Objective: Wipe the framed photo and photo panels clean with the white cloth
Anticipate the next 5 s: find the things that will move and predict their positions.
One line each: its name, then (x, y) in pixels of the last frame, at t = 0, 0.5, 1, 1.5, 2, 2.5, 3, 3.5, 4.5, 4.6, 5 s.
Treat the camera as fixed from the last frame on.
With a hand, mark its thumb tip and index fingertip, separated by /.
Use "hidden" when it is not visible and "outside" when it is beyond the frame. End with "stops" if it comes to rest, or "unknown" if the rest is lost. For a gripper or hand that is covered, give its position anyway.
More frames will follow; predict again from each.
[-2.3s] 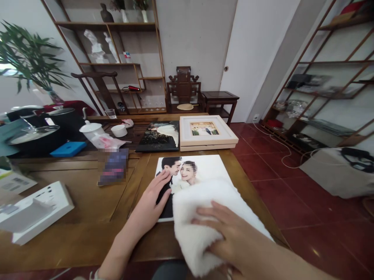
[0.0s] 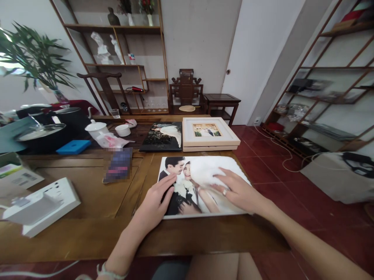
fluffy white cloth: (216, 173) (183, 159) (223, 168) (222, 183) (217, 175) (211, 181) (211, 191) (205, 172) (201, 163) (200, 160) (211, 203)
right hand: (213, 187)/(206, 183) (173, 168)/(168, 164) (218, 175)/(212, 172) (218, 199)/(209, 191) (216, 193)/(206, 188) (210, 200)/(202, 197) (208, 214)/(197, 208) (200, 187)/(194, 184) (193, 176)/(188, 173) (190, 171)/(185, 169) (208, 230)/(197, 224)

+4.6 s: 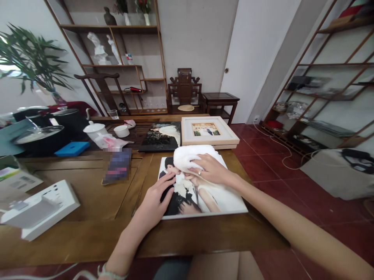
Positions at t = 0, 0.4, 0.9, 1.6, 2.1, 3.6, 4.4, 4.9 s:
fluffy white cloth: (199, 160) (211, 202) (201, 162) (217, 190) (187, 187) (209, 163) (218, 192) (217, 168)
left hand: (173, 188)/(178, 182) (174, 189)/(179, 181) (173, 189)/(178, 182) (173, 189)/(178, 181) (163, 183)/(167, 167) (174, 189)/(181, 182) (174, 188)/(178, 178) (173, 188)/(178, 178)
right hand: (189, 171)/(184, 169) (207, 230)/(197, 224) (191, 171)/(186, 167) (218, 212)/(209, 209) (186, 212)/(178, 206) (200, 166)/(195, 166) (224, 215)/(212, 207) (213, 177)/(208, 172)

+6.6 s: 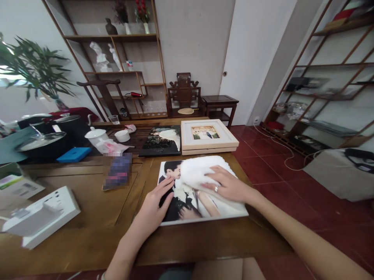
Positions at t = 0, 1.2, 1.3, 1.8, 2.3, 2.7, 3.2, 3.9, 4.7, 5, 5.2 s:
fluffy white cloth: (207, 174) (200, 166) (199, 163) (213, 215) (209, 175) (193, 216) (218, 173) (187, 164) (218, 212) (215, 182) (214, 164)
left hand: (174, 193)/(178, 182) (173, 192)/(178, 182) (173, 193)/(178, 182) (173, 193)/(177, 181) (172, 191)/(176, 179) (166, 187)/(172, 175) (175, 196)/(182, 188) stops
right hand: (203, 186)/(198, 185) (191, 174)/(188, 174) (188, 167)/(185, 169) (217, 247)/(203, 248) (198, 188)/(194, 185) (194, 258)/(185, 254) (210, 173)/(207, 177) (183, 171)/(180, 172) (223, 244)/(212, 237) (214, 194)/(209, 191) (208, 167)/(204, 170)

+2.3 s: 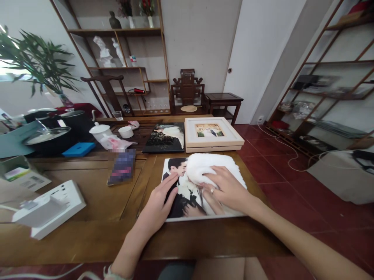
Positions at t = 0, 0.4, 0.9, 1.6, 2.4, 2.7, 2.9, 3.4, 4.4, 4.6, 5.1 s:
fluffy white cloth: (214, 173) (198, 213) (223, 171) (192, 161) (224, 211) (220, 180) (219, 162) (224, 201) (222, 198) (222, 208) (205, 161)
left hand: (177, 188)/(180, 176) (171, 184)/(177, 171) (179, 193)/(186, 185) (180, 193)/(186, 184) stops
right hand: (203, 185)/(198, 182) (200, 255)/(190, 251) (215, 171)/(212, 175) (188, 168)/(184, 169) (229, 242)/(218, 235) (219, 192)/(214, 189) (213, 165)/(209, 167) (222, 226)/(213, 219) (217, 222)/(209, 216) (225, 239)/(217, 237) (195, 167)/(189, 166)

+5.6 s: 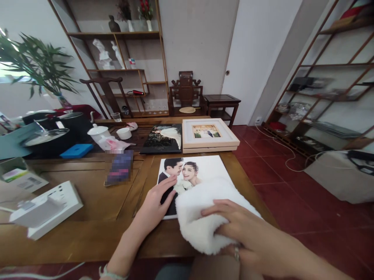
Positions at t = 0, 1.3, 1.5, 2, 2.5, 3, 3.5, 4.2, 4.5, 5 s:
fluffy white cloth: (213, 213) (222, 176) (212, 198) (227, 180) (208, 200) (189, 162) (209, 163) (212, 199) (215, 163) (223, 213)
left hand: (176, 191)/(181, 181) (176, 191)/(182, 183) (175, 191)/(182, 182) (174, 190)/(180, 180) (170, 186)/(175, 176) (175, 191)/(181, 184) (175, 190)/(181, 188) (176, 189)/(181, 182) (176, 190)/(182, 183) (175, 190)/(180, 179)
right hand: (221, 248)/(209, 246) (209, 191)/(201, 187) (204, 227)/(192, 221) (219, 194)/(213, 190) (204, 224)/(196, 218) (178, 167)/(178, 172) (200, 166)/(196, 169) (217, 218)/(209, 212) (209, 166)/(205, 168) (237, 242)/(219, 240)

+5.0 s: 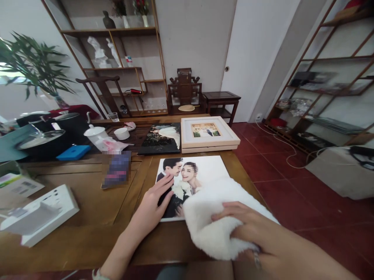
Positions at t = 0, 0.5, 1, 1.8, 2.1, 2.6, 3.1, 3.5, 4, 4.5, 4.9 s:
fluffy white cloth: (223, 217) (210, 165) (212, 209) (206, 167) (209, 204) (203, 161) (205, 201) (197, 173) (217, 196) (184, 165) (209, 165)
left hand: (173, 192)/(178, 180) (173, 192)/(177, 181) (173, 191)/(177, 180) (169, 189)/(171, 177) (169, 191)/(172, 177) (169, 191)/(174, 177) (169, 191)/(174, 177) (165, 187)/(171, 174) (171, 192)/(176, 181) (171, 193)/(177, 185) (171, 193)/(178, 185)
right hand: (238, 248)/(218, 246) (201, 168)/(197, 169) (214, 241)/(202, 237) (199, 179)/(194, 175) (215, 234)/(200, 231) (193, 170)/(188, 169) (203, 232)/(192, 223) (186, 187)/(182, 183) (221, 222)/(211, 217) (172, 172)/(172, 174) (201, 168)/(196, 169)

